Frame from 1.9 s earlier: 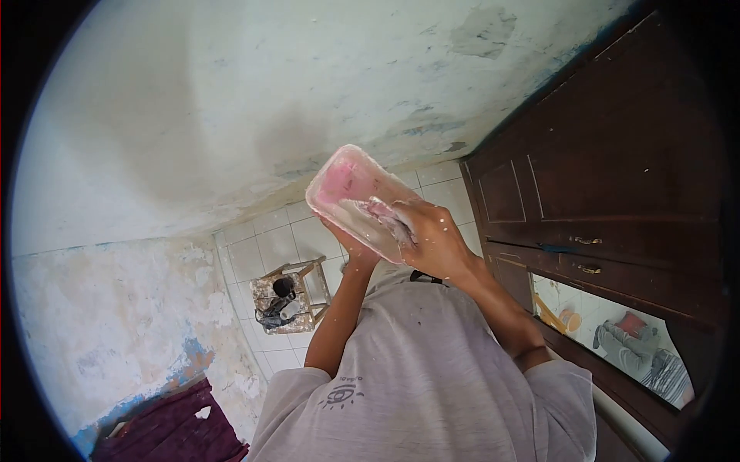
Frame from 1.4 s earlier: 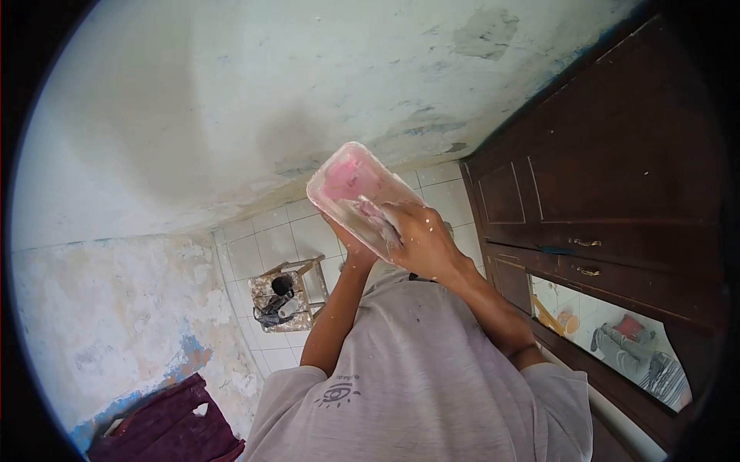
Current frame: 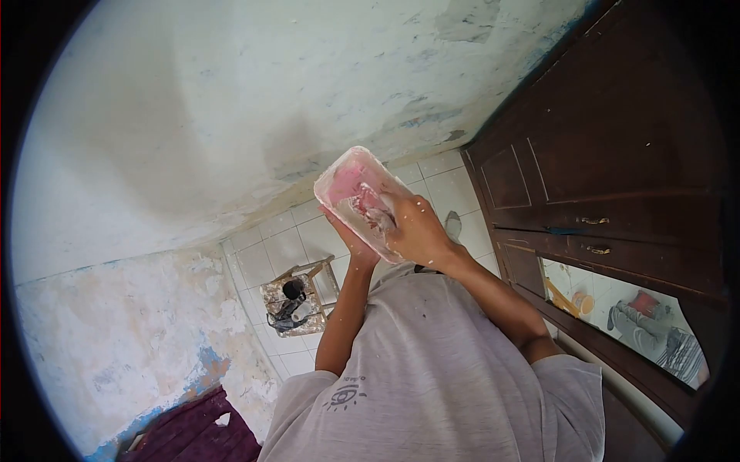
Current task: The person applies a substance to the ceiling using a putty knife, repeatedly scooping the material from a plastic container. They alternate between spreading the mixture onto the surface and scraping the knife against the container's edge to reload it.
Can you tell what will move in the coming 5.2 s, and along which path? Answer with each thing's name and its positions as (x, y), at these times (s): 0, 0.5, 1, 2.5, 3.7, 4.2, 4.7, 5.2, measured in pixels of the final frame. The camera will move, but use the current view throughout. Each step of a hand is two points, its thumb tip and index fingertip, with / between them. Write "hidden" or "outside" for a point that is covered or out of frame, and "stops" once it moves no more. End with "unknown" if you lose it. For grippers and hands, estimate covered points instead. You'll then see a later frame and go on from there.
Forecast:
pink plastic container: (364, 201) (367, 208) (358, 218) (382, 245) (378, 240) (385, 231) (380, 237) (388, 230)
red putty knife: (370, 209) (410, 201) (430, 181) (426, 120) (429, 134) (427, 96) (428, 137) (442, 98)
left hand: (322, 209)/(349, 178) (328, 210)/(359, 184) (323, 221)/(347, 197) (361, 245)/(377, 232) (357, 241)/(372, 228) (363, 234)/(375, 220) (360, 239)/(372, 224) (366, 232)/(379, 219)
right hand: (390, 218)/(382, 197) (431, 198)/(419, 184) (451, 192)/(447, 182) (437, 116)/(432, 115) (435, 130)/(429, 129) (440, 95)/(433, 95) (437, 132)/(430, 133) (451, 99)/(447, 106)

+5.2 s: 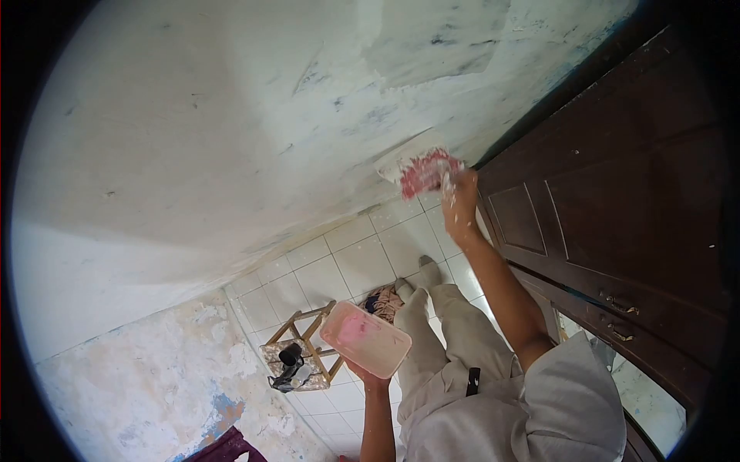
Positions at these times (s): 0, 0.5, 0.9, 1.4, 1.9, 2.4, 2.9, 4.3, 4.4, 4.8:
pink plastic container: (365, 340) (355, 350) (355, 347) (363, 349) (362, 353) (367, 350) (361, 353) (341, 347) (343, 347) (369, 360)
red putty knife: (421, 167) (401, 179) (359, 222) (393, 182) (381, 221) (371, 183) (402, 209) (427, 183) (424, 258) (418, 390)
left hand: (339, 347)/(354, 326) (331, 356)/(347, 335) (332, 353)/(350, 333) (338, 353)/(356, 335) (341, 356)/(359, 338) (344, 351)/(364, 335) (341, 354)/(356, 340) (312, 357)/(329, 331) (306, 358)/(326, 329) (325, 360)/(355, 337)
right hand: (435, 168)/(430, 179) (393, 186)/(400, 181) (363, 221)/(361, 228) (383, 184)/(390, 187) (383, 213)/(376, 225) (378, 184)/(381, 192) (402, 202)/(397, 208) (475, 194)/(454, 194) (467, 267)/(454, 259) (435, 404)/(438, 386)

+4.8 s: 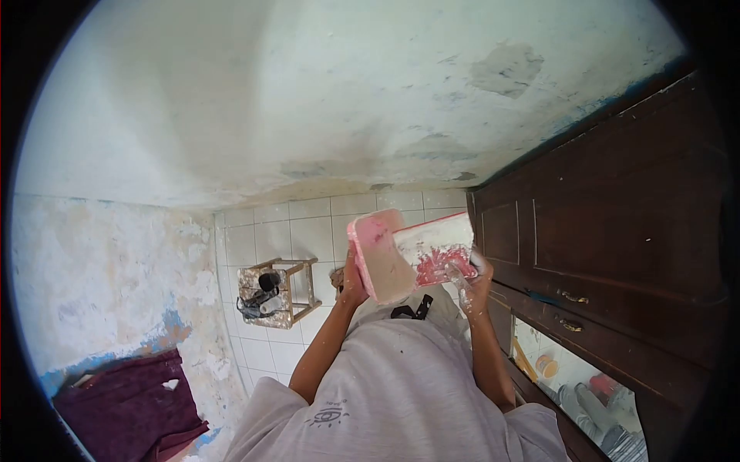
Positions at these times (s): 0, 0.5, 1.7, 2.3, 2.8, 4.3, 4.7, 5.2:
pink plastic container: (382, 256) (379, 293) (414, 308) (375, 301) (344, 282) (370, 291) (371, 293) (377, 286)
red putty knife: (437, 251) (420, 310) (420, 325) (434, 296) (410, 220) (416, 181) (412, 166) (408, 186)
left hand: (349, 243)/(376, 236) (345, 276)/(377, 270) (371, 298)/(411, 282) (344, 300)/(364, 285) (319, 279)/(336, 271) (350, 294)/(357, 286) (352, 295)/(361, 286) (357, 287)/(367, 278)
right hand: (447, 266)/(451, 251) (433, 324)/(439, 313) (435, 334)/(438, 321) (451, 298)/(447, 288) (420, 219)/(415, 216) (421, 179)/(417, 179) (423, 164)/(419, 166) (415, 183)/(408, 184)

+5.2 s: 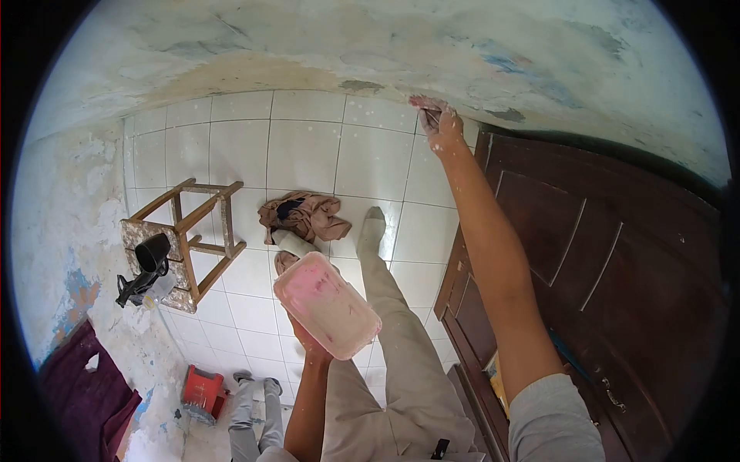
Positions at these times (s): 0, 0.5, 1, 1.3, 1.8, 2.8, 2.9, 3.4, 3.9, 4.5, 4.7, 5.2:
pink plastic container: (327, 305) (319, 297) (312, 291) (314, 289) (313, 287) (312, 282) (311, 280) (306, 284) (313, 287) (321, 280) (328, 271) (352, 259)
red putty knife: (428, 103) (499, 82) (416, 94) (418, 107) (420, 114) (396, 100) (394, 77) (391, 122) (450, 99) (460, 218) (376, 293) (362, 278)
right hand: (443, 101)/(431, 98) (502, 110)/(502, 98) (419, 110)/(417, 105) (423, 124)/(425, 117) (423, 124)/(422, 120) (405, 120)/(406, 112) (403, 103)/(405, 94) (398, 133)/(398, 126) (463, 107)/(460, 105) (487, 252)/(489, 236) (417, 310)/(413, 279) (389, 277)/(390, 249)

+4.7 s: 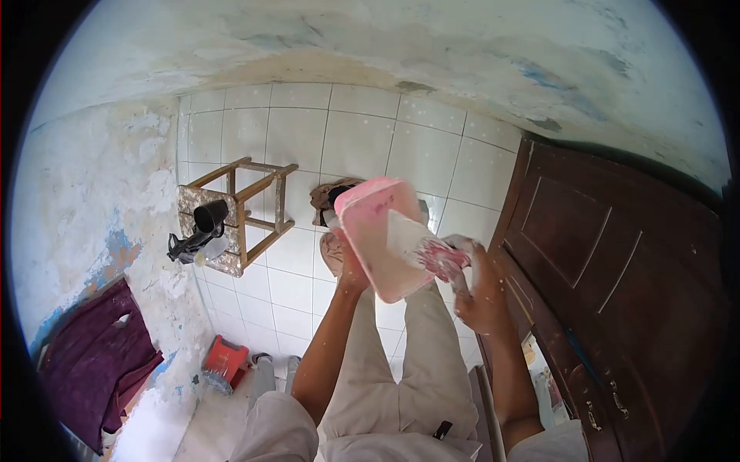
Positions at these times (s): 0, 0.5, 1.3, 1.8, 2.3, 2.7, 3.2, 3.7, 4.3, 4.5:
pink plastic container: (383, 237) (404, 230) (377, 218) (380, 222) (376, 229) (370, 228) (358, 234) (370, 234) stops
red putty knife: (424, 248) (413, 240) (484, 132) (546, 116) (504, 103) (519, 126) (492, 98) (486, 105) (424, 97) (461, 126)
left hand: (332, 231)/(370, 209) (357, 216)/(392, 202) (338, 209)/(361, 197) (342, 214)/(365, 202) (339, 220)/(361, 209) (332, 221)/(357, 210) (323, 229)/(347, 218) (335, 227)/(358, 217) unknown
right hand: (454, 266)/(454, 240) (434, 241)/(437, 220) (498, 137)/(491, 132) (557, 125)/(552, 124) (514, 105)/(508, 101) (532, 129)/(526, 123) (506, 105)/(502, 102) (494, 109)/(488, 105) (426, 109)/(432, 104) (463, 130)/(464, 124)

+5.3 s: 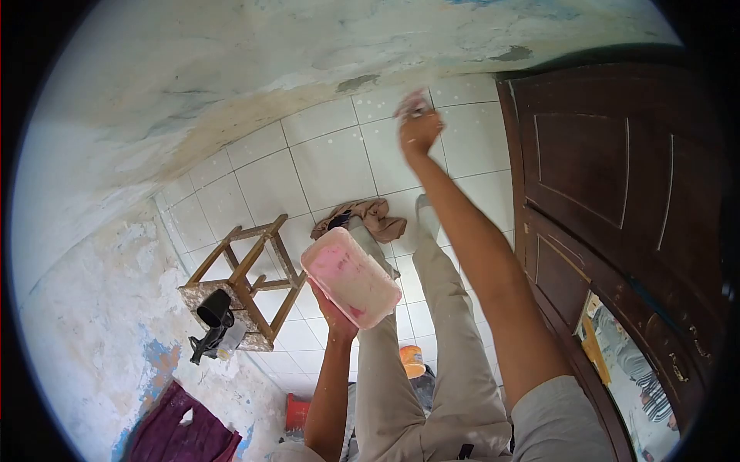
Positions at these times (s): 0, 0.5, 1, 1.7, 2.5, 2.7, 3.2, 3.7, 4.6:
pink plastic container: (350, 277) (327, 276) (323, 275) (321, 270) (321, 267) (324, 264) (329, 269) (317, 271) (320, 273)
red putty knife: (412, 104) (347, 84) (401, 88) (403, 94) (442, 93) (420, 82) (516, 4) (402, 78) (398, 111)
left hand: (310, 283)/(334, 261) (288, 279)/(311, 259) (284, 278)/(308, 257) (279, 270)/(303, 248) (277, 264)/(307, 243) (279, 262)/(310, 240) (284, 265)/(314, 242) (278, 271)/(303, 250) (280, 273)/(309, 251)
right hand: (407, 99)/(408, 98) (343, 98)/(349, 89) (401, 84)/(400, 87) (411, 89)/(402, 91) (456, 88)/(442, 89) (432, 73)/(417, 77) (561, 28)/(540, 25) (409, 80)/(401, 77) (411, 105)/(399, 106)

